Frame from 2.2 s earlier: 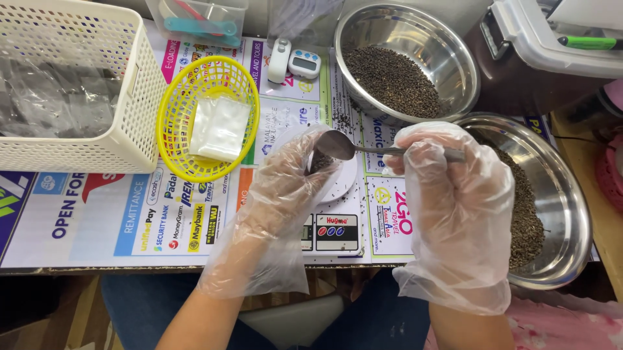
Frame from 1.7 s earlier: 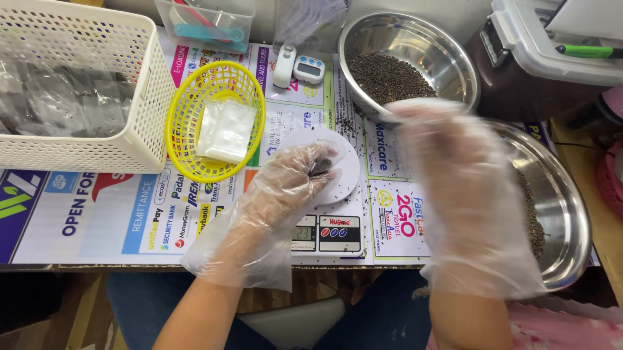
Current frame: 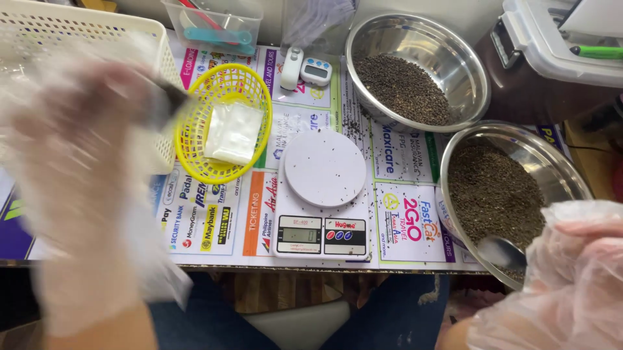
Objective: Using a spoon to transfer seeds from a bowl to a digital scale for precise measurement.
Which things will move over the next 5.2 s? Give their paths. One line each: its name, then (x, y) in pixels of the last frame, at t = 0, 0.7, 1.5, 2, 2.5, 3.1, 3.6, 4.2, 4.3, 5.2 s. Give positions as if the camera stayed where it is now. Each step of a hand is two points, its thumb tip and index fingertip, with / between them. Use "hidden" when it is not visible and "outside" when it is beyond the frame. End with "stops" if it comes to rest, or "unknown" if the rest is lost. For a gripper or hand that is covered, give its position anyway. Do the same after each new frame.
metal spoon: (516, 261) (480, 262) (429, 263) hidden hidden (436, 241) (432, 206) (436, 209) (435, 211) (446, 219)
small clear plastic bag: (162, 99) (111, 119) hidden hidden hidden hidden hidden hidden hidden hidden
small clear plastic bag: hidden hidden (246, 124) (283, 127) (350, 194) (300, 180) (316, 193) (331, 199) (334, 201) (342, 213)
left hand: (167, 100)/(160, 73) (90, 125)/(104, 118) (248, 113)/(243, 119) (285, 128)/(287, 130) (333, 181)/(324, 152) (299, 155)/(294, 184) (303, 171)/(284, 169) (327, 186)/(323, 213) (330, 192)/(322, 217) (345, 211)/(322, 222)

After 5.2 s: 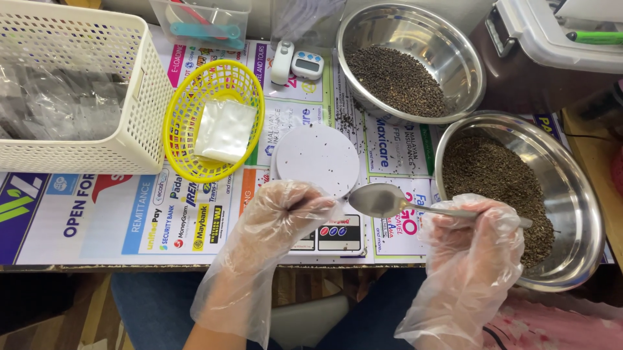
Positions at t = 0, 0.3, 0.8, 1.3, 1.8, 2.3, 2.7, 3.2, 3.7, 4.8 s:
metal spoon: (434, 211) (434, 216) (434, 218) (401, 173) (434, 174) (424, 175) (442, 177) (440, 178) (423, 177) (420, 173)
small clear plastic bag: (331, 207) (330, 208) (330, 214) (336, 175) (326, 173) (334, 178) (331, 179) (332, 179) (340, 188) (335, 188)
left hand: (334, 205)/(311, 217) (325, 210)/(316, 217) (336, 218)/(335, 214) (338, 167)/(322, 171) (327, 177)/(329, 161) (338, 176)/(321, 180) (336, 173)/(322, 178) (338, 172)/(319, 179) (348, 179)/(324, 188) (339, 176)/(349, 190)
right hand: (497, 217)/(472, 211) (495, 221)/(468, 216) (495, 219)/(469, 215) (437, 167)/(413, 167) (482, 174)/(462, 171) (465, 168)/(442, 170) (490, 171)/(469, 173) (484, 173)/(468, 173) (467, 165)/(441, 169) (462, 166)/(433, 169)

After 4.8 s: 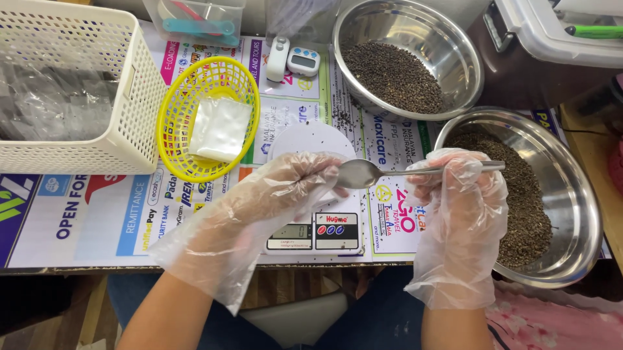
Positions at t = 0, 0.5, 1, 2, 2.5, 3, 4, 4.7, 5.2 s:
metal spoon: (419, 171) (397, 171) (400, 175) (387, 172) (397, 159) (392, 164) (405, 170) (490, 105) outside
small clear plastic bag: (333, 187) (343, 186) (333, 184) (349, 177) (335, 164) (331, 166) (327, 177) (291, 190) (201, 209)
left hand: (337, 174)/(348, 188) (347, 183)/(362, 170) (336, 193)/(318, 187) (370, 173)/(351, 180) (342, 196)/(354, 135) (344, 154)/(332, 134) (353, 185)/(333, 156) (317, 210)/(292, 182) (216, 220)/(205, 208)
right hand: (462, 164)/(433, 168) (429, 158)/(405, 163) (449, 165)/(415, 173) (397, 165)/(377, 168) (427, 150)/(406, 148) (418, 159)/(391, 158) (447, 158)/(422, 161) (569, 113)/(526, 99) outside/(267, 6)

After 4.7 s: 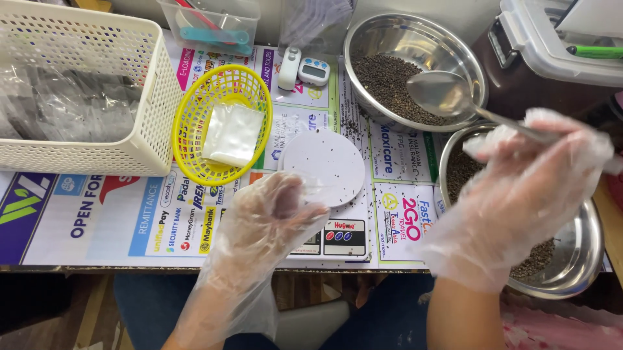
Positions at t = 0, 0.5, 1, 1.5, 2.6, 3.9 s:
metal spoon: (501, 121) (326, 5) outside (212, 2) hidden hidden
small clear plastic bag: (302, 196) (212, 213) (204, 222) (209, 224) (214, 234) (339, 188)
red plastic spoon: (201, 17) (201, 17) (201, 17) (201, 17) outside (464, 176)
left hand: (327, 216)/(303, 188) (226, 224)/(216, 212) (217, 234)/(208, 225) (218, 235)/(207, 227) (227, 250)/(215, 234) (362, 200)/(357, 190)
right hand: (575, 130)/(533, 116) (283, 4)/(282, 20) outside outside (208, 41)/(177, 20) (431, 186)/(424, 183)

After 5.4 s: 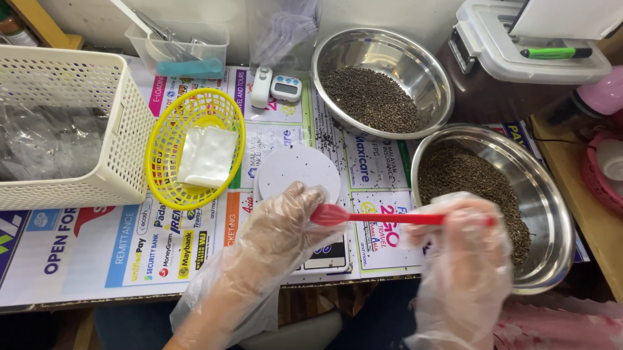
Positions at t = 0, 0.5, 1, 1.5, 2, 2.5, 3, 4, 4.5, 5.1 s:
small clear plastic bag: (313, 214) (294, 180) (302, 173) (310, 179) (320, 178) (312, 176) (311, 171) (304, 174) (306, 176) (308, 178)
red plastic spoon: (404, 218) (515, 204) (499, 205) (500, 201) (508, 192) (450, 159) (379, 144) (512, 162) (483, 191) (497, 177)
left hand: (347, 227)/(322, 210) (316, 194)/(301, 178) (319, 183)/(301, 171) (328, 192)/(305, 181) (332, 192)/(316, 174) (325, 188)/(309, 172) (331, 189)/(325, 162) (326, 183)/(306, 172) (330, 180)/(306, 167) (329, 185)/(310, 157)
right hand: (458, 214)/(442, 209) (552, 207)/(548, 204) (536, 203)/(525, 204) (540, 203)/(530, 203) (553, 192)/(541, 194) (496, 151)/(491, 152) (417, 121)/(410, 129) (555, 147)/(548, 154) (522, 182)/(514, 185) (543, 169)/(538, 176)

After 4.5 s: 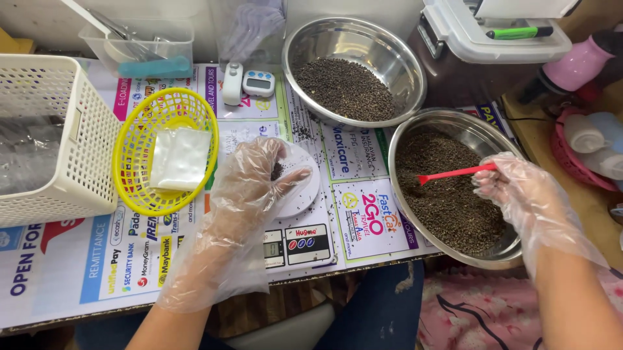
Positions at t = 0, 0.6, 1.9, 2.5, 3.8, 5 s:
red plastic spoon: (459, 172) (472, 157) (338, 133) (340, 145) (378, 151) (371, 151)
left hand: (306, 172)/(282, 160) (307, 177)/(286, 151) (300, 183)/(299, 150) (290, 185)/(280, 144) (151, 157)/(145, 150) (284, 191)/(268, 160)
right hand: (495, 161)/(488, 164) (514, 146)/(509, 153) (365, 112)/(355, 121) (369, 123)/(363, 132) (417, 135)/(408, 140) (412, 134)/(403, 141)

